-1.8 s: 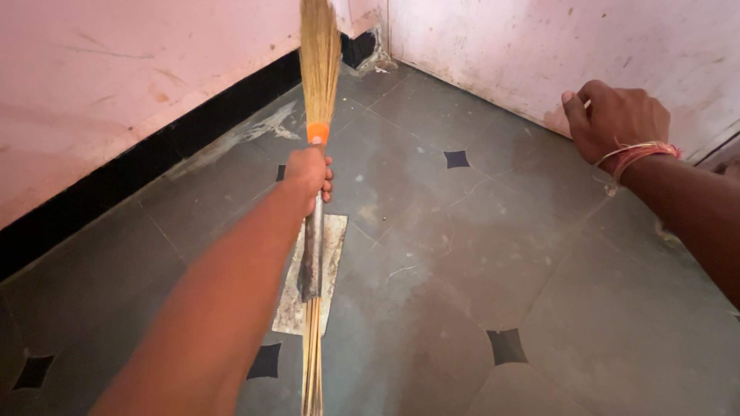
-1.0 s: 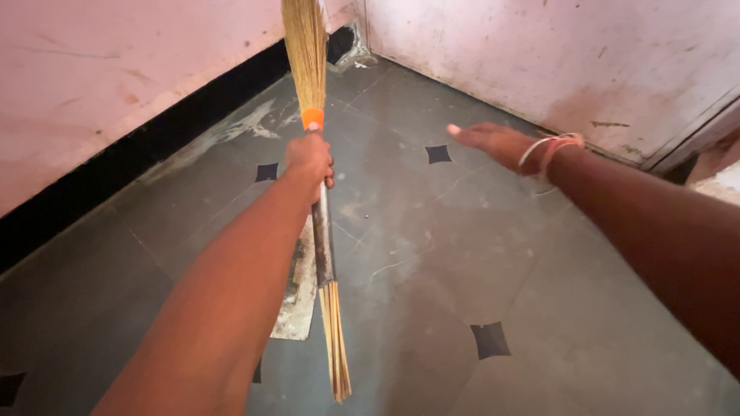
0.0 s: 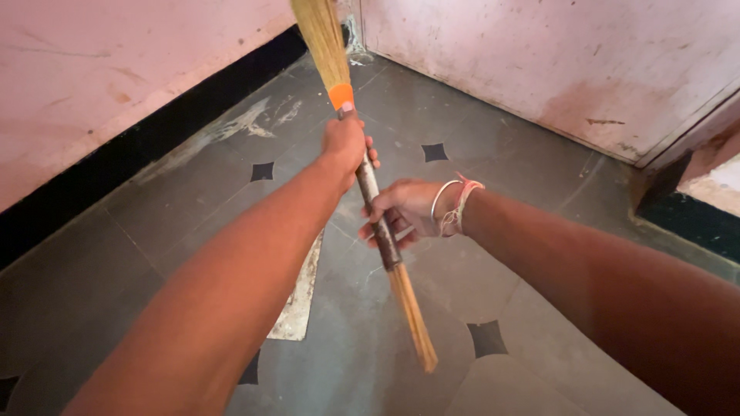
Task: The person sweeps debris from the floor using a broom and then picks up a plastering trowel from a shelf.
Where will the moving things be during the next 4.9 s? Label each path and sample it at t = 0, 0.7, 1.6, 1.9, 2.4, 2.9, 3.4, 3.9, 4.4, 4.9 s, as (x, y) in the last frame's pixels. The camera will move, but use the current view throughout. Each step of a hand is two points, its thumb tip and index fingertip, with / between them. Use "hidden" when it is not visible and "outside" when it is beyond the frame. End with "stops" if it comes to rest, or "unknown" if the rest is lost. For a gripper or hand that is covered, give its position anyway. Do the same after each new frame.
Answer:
grass broom with orange collar: (353, 132) (391, 127) (478, 137) (477, 148) (477, 153) (494, 146) (497, 160) (456, 181) (464, 188) (472, 158)
plastering trowel with dark handle: (298, 282) (298, 282) (298, 282) (298, 282) (301, 240) (275, 206) (237, 195) (233, 193) (232, 190) (229, 198)
left hand: (346, 103)/(361, 126) (320, 105)/(320, 128) (332, 212)/(284, 215) (320, 238)/(276, 228) (312, 231)/(294, 243) (281, 188)/(266, 202) (236, 168)/(219, 183) (232, 167)/(216, 184) (237, 172)/(224, 192) (225, 179)/(207, 194)
right hand: (372, 215)/(368, 216) (411, 195)/(433, 200) (496, 191)/(519, 203) (495, 199)/(516, 210) (495, 203)/(514, 212) (507, 177)/(525, 202) (515, 185)/(531, 216) (484, 204)/(514, 222) (503, 208)/(534, 220) (503, 178)/(520, 204)

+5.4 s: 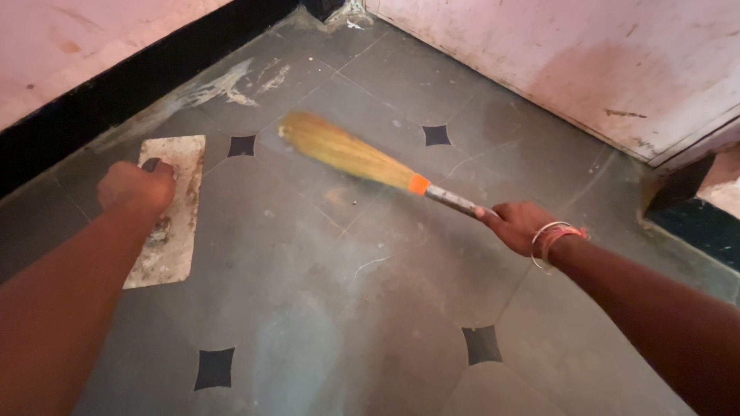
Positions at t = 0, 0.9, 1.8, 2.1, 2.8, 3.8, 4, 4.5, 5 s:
grass broom with orange collar: (432, 191) (501, 191) (453, 242) (408, 321) (451, 292) (474, 286) (457, 308) (450, 335) (480, 275)
plastering trowel with dark handle: (164, 211) (166, 199) (147, 190) (146, 188) (150, 190) (152, 188) (151, 186) (155, 187) (154, 182)
left hand: (167, 167)/(145, 184) (166, 151)/(149, 172) (145, 137)/(123, 153) (145, 135)/(123, 154) (145, 139)/(127, 155) (152, 137)/(134, 152) (150, 135)/(131, 149) (153, 137)/(134, 153) (155, 131)/(136, 147)
right hand: (479, 210)/(496, 228) (544, 219)/(559, 241) (506, 270)/(510, 279) (466, 352)/(481, 354) (505, 324)/(513, 330) (526, 321)/(535, 333) (514, 339)/(525, 348) (506, 354)/(517, 358) (537, 302)/(546, 318)

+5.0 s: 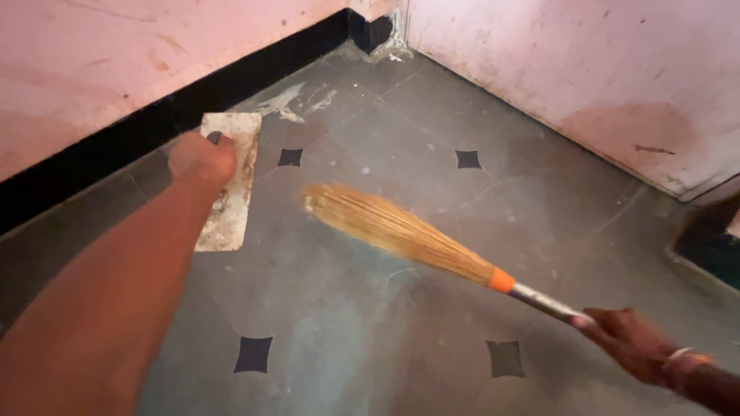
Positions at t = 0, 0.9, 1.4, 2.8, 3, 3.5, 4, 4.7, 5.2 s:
grass broom with orange collar: (516, 289) (582, 292) (598, 266) (603, 268) (562, 264) (502, 216) (398, 176) (495, 231) (519, 230)
plastering trowel with dark handle: (225, 181) (240, 188) (237, 187) (235, 195) (236, 197) (231, 200) (215, 186) (220, 184) (230, 187)
left hand: (229, 137)/(210, 151) (243, 143)/(225, 154) (242, 143)/(223, 156) (245, 150)/(216, 163) (243, 152)/(221, 169) (237, 154)/(210, 164) (222, 142)/(199, 158) (230, 140)/(210, 156) (239, 142)/(215, 158)
right hand: (574, 317)/(583, 335) (646, 319)/(660, 336) (644, 314)/(661, 356) (631, 306)/(634, 352) (591, 302)/(594, 347) (535, 255)/(545, 292) (429, 198)/(443, 209) (563, 255)/(568, 263) (580, 252)/(587, 259)

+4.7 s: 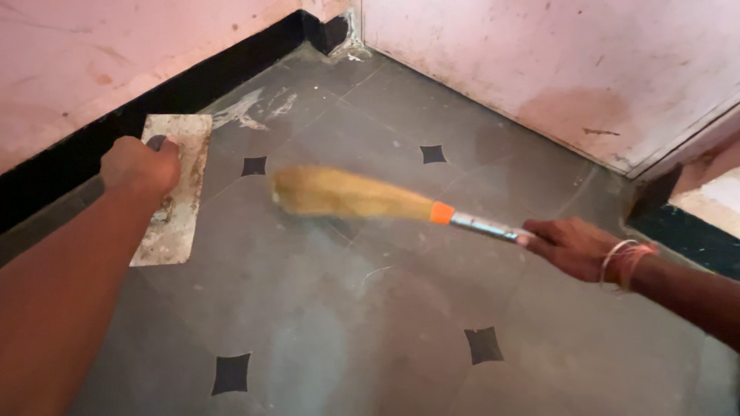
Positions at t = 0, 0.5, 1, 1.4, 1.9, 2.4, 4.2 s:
grass broom with orange collar: (456, 218) (482, 215) (498, 195) (459, 201) (540, 190) (526, 212) (438, 352)
plastering trowel with dark handle: (169, 190) (180, 192) (186, 193) (191, 193) (191, 189) (195, 188) (203, 194)
left hand: (175, 143)/(155, 161) (186, 144)/(162, 163) (193, 147)/(171, 167) (197, 146)/(171, 162) (197, 141)/(172, 157) (201, 141)/(177, 155) (215, 147)/(186, 157)
right hand: (520, 237)/(528, 244) (539, 233)/(548, 239) (557, 219)/(561, 226) (519, 202)/(529, 198) (613, 209)/(624, 213) (596, 220)/(611, 218) (497, 399)/(503, 407)

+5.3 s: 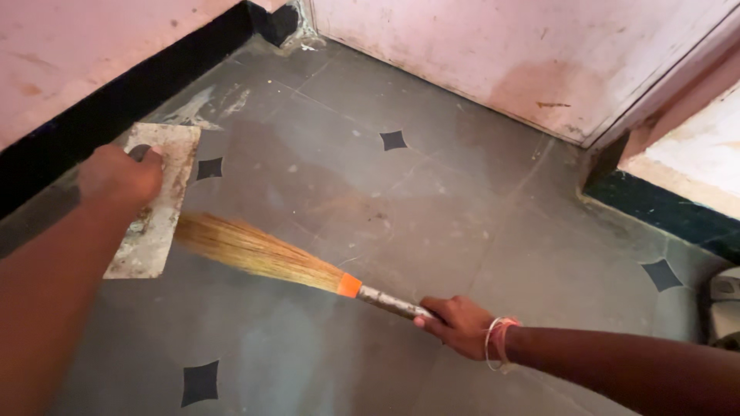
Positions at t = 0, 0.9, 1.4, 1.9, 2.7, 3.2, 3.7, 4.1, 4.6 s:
grass broom with orange collar: (364, 292) (453, 236) (538, 262) (479, 209) (429, 255) (466, 211) (447, 223) (430, 229) (446, 163)
plastering trowel with dark handle: (150, 201) (143, 205) (145, 197) (157, 200) (152, 199) (153, 221) (160, 219) (159, 213) (188, 234)
left hand: (159, 151)/(123, 165) (147, 155)/(117, 173) (149, 146)/(123, 162) (160, 149)/(132, 167) (154, 144)/(134, 173) (165, 170)/(139, 192) (170, 169)/(150, 194) (174, 164)/(145, 180) (206, 190)/(183, 205)
right hand: (416, 319)/(426, 320) (503, 261)/(509, 272) (587, 279)/(603, 290) (523, 232)/(538, 242) (454, 290)/(466, 312) (491, 243)/(506, 266) (476, 253)/(492, 270) (460, 259)/(477, 277) (476, 192)/(488, 198)

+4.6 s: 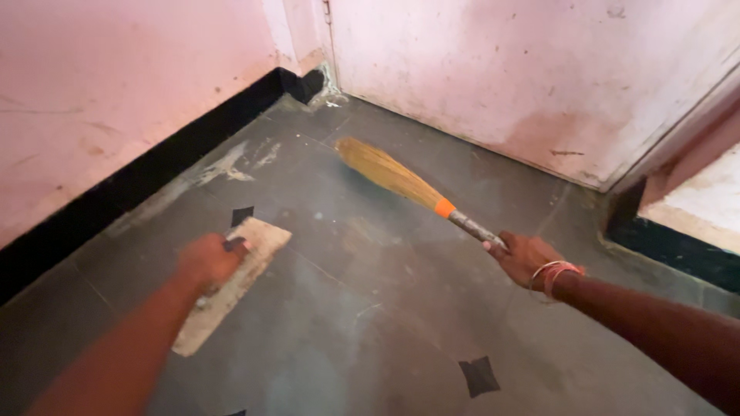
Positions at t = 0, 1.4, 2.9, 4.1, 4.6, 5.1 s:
grass broom with orange collar: (457, 217) (464, 271) (458, 267) (422, 337) (450, 307) (461, 323)
plastering trowel with dark handle: (227, 283) (273, 294) (277, 297) (275, 303) (274, 302) (272, 310)
left hand: (245, 244)/(224, 258) (304, 270)/(287, 273) (306, 273)/(290, 274) (308, 271)/(291, 272) (302, 275)/(286, 277) (302, 285)/(287, 288)
right hand: (485, 243)/(498, 248) (498, 300)/(509, 305) (497, 301)/(512, 304) (456, 382)/(465, 372) (478, 348)/(492, 357) (494, 364)/(501, 362)

